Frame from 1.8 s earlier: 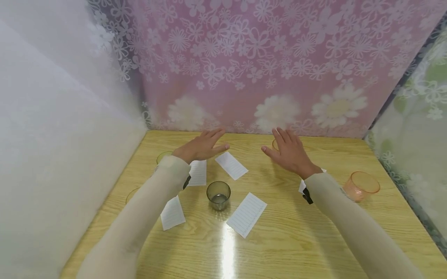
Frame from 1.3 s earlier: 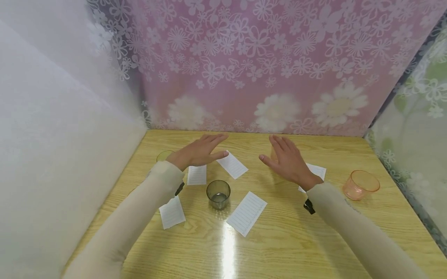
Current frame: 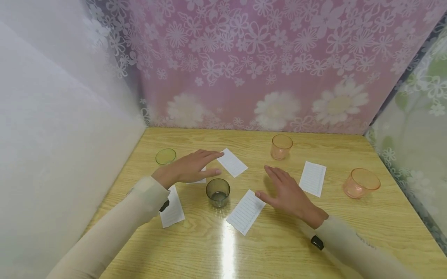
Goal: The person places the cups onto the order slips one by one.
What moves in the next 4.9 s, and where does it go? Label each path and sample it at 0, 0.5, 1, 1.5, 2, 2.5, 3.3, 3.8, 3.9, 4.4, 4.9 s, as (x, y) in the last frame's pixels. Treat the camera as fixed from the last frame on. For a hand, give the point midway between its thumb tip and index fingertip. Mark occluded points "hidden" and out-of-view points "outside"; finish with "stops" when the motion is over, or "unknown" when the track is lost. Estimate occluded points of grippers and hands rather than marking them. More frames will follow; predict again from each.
smoky gray cup: (218, 192) (218, 192) (218, 192) (218, 192) (218, 193) (218, 192) (228, 192) (234, 193) (236, 195) (244, 199) (250, 205)
white order slip: (245, 212) (245, 212) (245, 212) (245, 212) (245, 212) (245, 212) (248, 213) (249, 215) (249, 215) (250, 217) (251, 223)
left hand: (227, 162) (225, 170) (225, 180) (225, 190) stops
right hand: (265, 179) (261, 195) (258, 204) (256, 212) (257, 213) (258, 213) (261, 212) stops

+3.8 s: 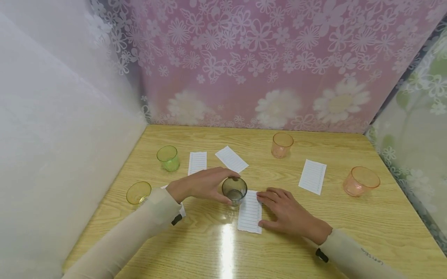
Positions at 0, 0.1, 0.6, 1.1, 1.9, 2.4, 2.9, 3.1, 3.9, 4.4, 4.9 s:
smoky gray cup: (235, 190) (237, 192) (244, 196) (250, 202) stops
white order slip: (250, 212) (250, 212) (251, 214) (252, 220) stops
left hand: (241, 190) (242, 191) (251, 196) (257, 202) (258, 204) (259, 204) (259, 203) (258, 203) (258, 180) (251, 168) (245, 159)

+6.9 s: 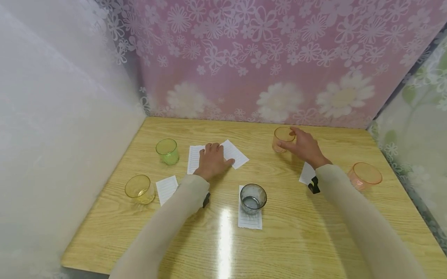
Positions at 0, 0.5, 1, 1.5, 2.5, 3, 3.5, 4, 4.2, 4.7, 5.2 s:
translucent orange cup: (283, 139) (283, 139) (282, 139) (282, 139) (278, 140) (272, 140) (266, 140) (260, 142) (258, 143) (255, 146) (253, 149)
white order slip: (235, 154) (236, 154) (236, 154) (235, 154) (241, 153) (244, 154) (248, 157) (250, 159) (251, 160) (252, 164) (252, 166)
left hand: (233, 154) (233, 154) (233, 156) (234, 156) (240, 154) (244, 158) (249, 157) (251, 156) unknown
right hand: (287, 134) (287, 134) (287, 134) (288, 135) (283, 135) (277, 135) (271, 136) (265, 138) (263, 140) (259, 142) (259, 144)

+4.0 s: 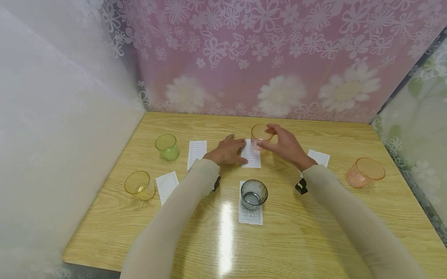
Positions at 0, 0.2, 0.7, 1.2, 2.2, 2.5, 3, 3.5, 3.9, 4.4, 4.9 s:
translucent orange cup: (261, 137) (259, 138) (256, 141) (254, 144) stops
right hand: (266, 133) (264, 135) (260, 137) (260, 140) (263, 140) (271, 140) (288, 140) (308, 139) (324, 137) (340, 143) (351, 146)

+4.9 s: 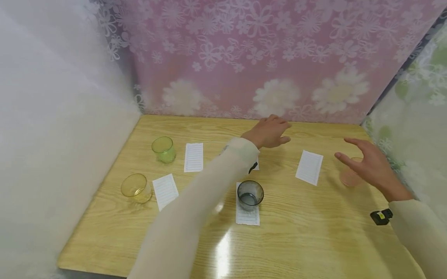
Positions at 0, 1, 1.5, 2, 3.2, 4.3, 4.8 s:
translucent orange cup: (351, 174) (351, 174) (351, 174) (356, 173) (358, 171) (346, 165) (335, 160)
left hand: (296, 133) (314, 153) (311, 165) (307, 169) (310, 166) (304, 170) (303, 170)
right hand: (343, 146) (355, 152) (357, 157) (356, 161) (360, 163) (346, 157) (334, 153)

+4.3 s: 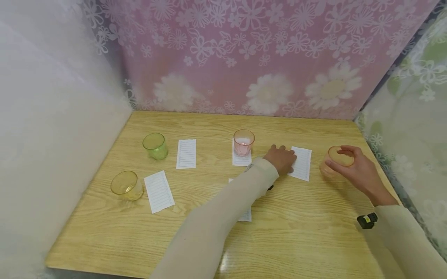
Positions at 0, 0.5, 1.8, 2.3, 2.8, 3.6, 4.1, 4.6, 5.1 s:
translucent orange cup: (337, 161) (326, 156) (305, 152) (306, 154) (295, 157) stops
left hand: (297, 166) (296, 167) (298, 164) (299, 165) (293, 160) (264, 123) (230, 112) (202, 109) (178, 111)
right hand: (338, 153) (326, 149) (306, 145) (307, 147) (313, 137) (291, 115) (271, 105) (250, 100) (223, 97)

